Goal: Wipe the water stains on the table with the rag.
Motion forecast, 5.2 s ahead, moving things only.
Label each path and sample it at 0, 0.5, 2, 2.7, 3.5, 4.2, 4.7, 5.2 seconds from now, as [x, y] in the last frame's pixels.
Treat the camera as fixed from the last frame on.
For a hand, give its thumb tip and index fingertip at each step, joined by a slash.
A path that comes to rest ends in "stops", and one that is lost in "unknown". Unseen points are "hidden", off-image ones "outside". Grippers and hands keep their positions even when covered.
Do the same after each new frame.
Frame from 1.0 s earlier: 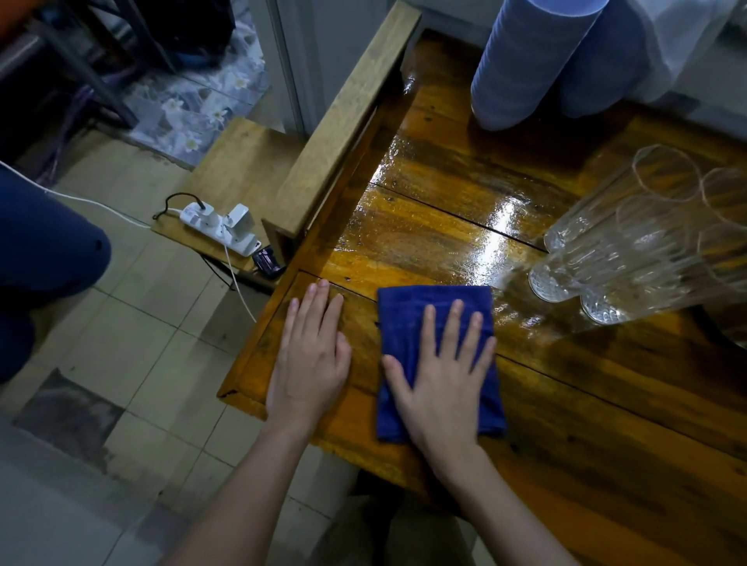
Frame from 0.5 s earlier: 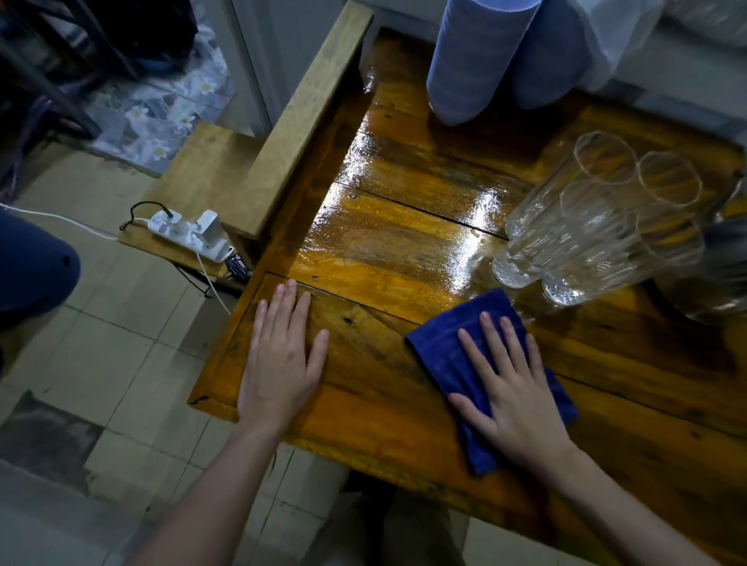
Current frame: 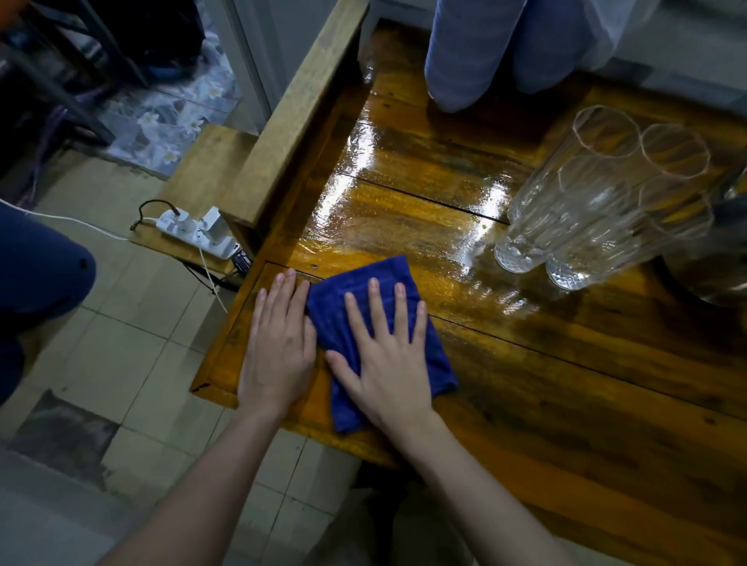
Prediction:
blue cloth rag: [379, 341] [485, 378] [494, 368] [634, 395] [587, 431] [661, 397] [655, 393] [560, 433]
left hand: [306, 315]/[302, 280] [310, 314]/[302, 280] [403, 321]/[376, 274] [405, 321]/[377, 276] [454, 342]/[452, 301] stops
right hand: [332, 350]/[355, 297] [449, 393]/[465, 333] [445, 364]/[481, 322] [587, 391]/[622, 343] [543, 432]/[548, 381] [610, 373]/[638, 339] [625, 381]/[643, 343] [523, 449]/[525, 393]

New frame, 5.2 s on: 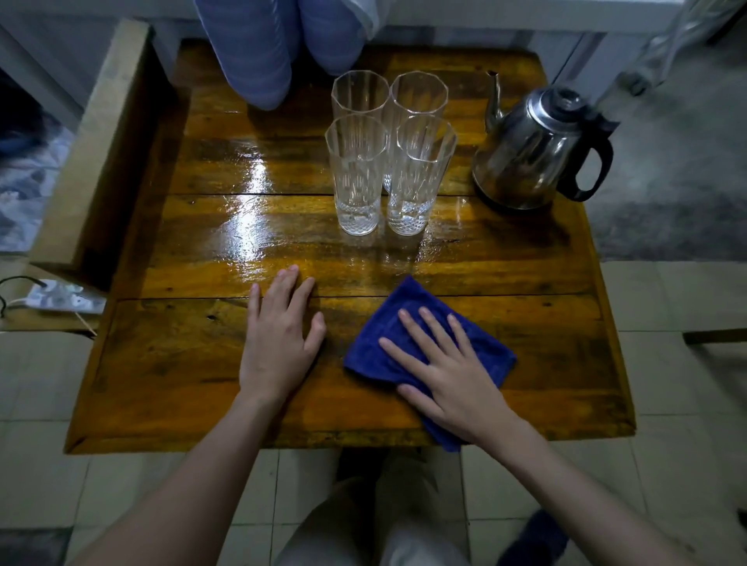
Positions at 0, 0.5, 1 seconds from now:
blue cloth rag: [428, 357] [478, 316] [386, 343]
right hand: [403, 383]/[394, 335] [439, 299]/[466, 269] [348, 348]/[367, 301]

